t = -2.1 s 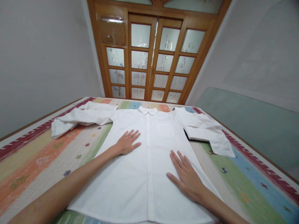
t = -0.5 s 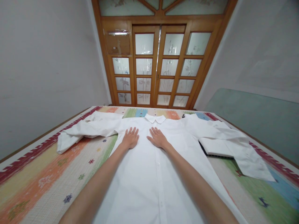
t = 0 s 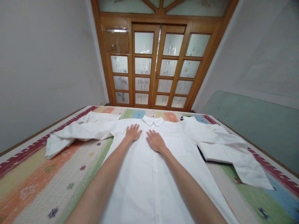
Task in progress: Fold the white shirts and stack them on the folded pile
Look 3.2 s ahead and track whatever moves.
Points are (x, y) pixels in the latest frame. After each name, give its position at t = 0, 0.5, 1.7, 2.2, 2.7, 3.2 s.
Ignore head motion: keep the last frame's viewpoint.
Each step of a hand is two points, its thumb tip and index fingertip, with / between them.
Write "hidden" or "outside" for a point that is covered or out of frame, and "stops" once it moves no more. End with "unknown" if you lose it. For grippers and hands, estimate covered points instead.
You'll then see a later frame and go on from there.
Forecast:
left hand: (142, 130)/(139, 126) (143, 125)/(139, 121) (117, 136)/(115, 129) (92, 128)/(81, 127) (92, 115)/(86, 106) (135, 123)/(139, 115)

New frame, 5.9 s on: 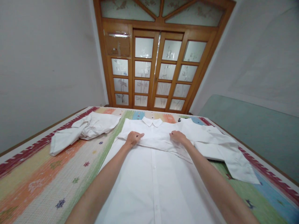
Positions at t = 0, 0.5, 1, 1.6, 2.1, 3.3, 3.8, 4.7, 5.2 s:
right hand: (171, 135)/(172, 136) (171, 136)/(172, 137) (171, 136)/(172, 137) (178, 126)/(177, 124) (162, 134)/(165, 129) unknown

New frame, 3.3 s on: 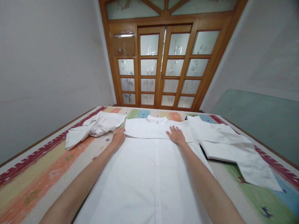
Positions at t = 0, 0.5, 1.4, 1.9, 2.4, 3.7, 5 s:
left hand: (123, 135)/(125, 131) (121, 134)/(123, 133) (127, 130)/(123, 133) (128, 130)/(126, 130) (127, 128)/(126, 126) (129, 120)/(127, 122) (147, 134)/(143, 127)

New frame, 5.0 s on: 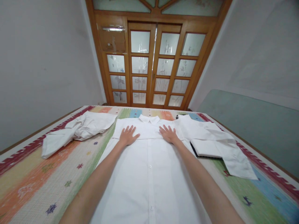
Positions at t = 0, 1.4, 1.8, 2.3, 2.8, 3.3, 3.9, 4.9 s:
left hand: (139, 135)/(135, 128) (139, 133)/(135, 128) (162, 133)/(162, 129) (156, 133)/(158, 135) (154, 133)/(155, 129) (159, 134)/(161, 130) (150, 130)/(151, 126) (145, 131)/(149, 127)
right hand: (159, 132)/(161, 127) (166, 133)/(164, 131) (166, 133)/(163, 131) (170, 133)/(167, 130) (168, 136)/(160, 134) (171, 133)/(165, 129) (161, 136)/(159, 130) (164, 134)/(163, 130)

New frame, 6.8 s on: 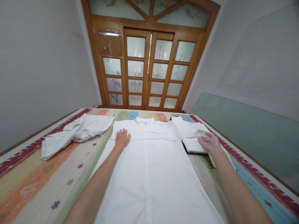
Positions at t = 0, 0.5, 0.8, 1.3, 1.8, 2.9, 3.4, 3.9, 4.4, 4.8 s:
left hand: (129, 134)/(127, 130) (129, 135)/(126, 131) (129, 135)/(126, 131) (128, 135)/(126, 131) (128, 135)/(127, 131) (119, 132)/(119, 128) (123, 135)/(122, 131) (126, 132)/(122, 128) (125, 133)/(127, 130) (124, 128)/(123, 126)

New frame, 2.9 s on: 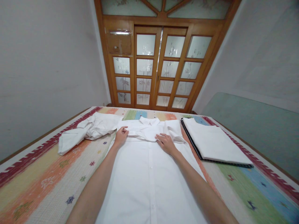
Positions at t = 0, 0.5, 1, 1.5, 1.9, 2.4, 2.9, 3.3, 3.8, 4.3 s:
left hand: (128, 132)/(128, 128) (132, 135)/(132, 131) (135, 132)/(131, 127) (134, 133)/(137, 130) (134, 128)/(132, 125) (126, 133)/(128, 127) (124, 131)/(125, 125) (124, 133)/(125, 130) stops
right hand: (158, 141)/(155, 139) (172, 139)/(168, 131) (187, 136)/(185, 134) (188, 137)/(187, 134) (187, 137)/(185, 134) (185, 138)/(180, 135) (182, 140)/(177, 139) (177, 132)/(175, 132) (168, 128)/(170, 127) (173, 127)/(174, 125)

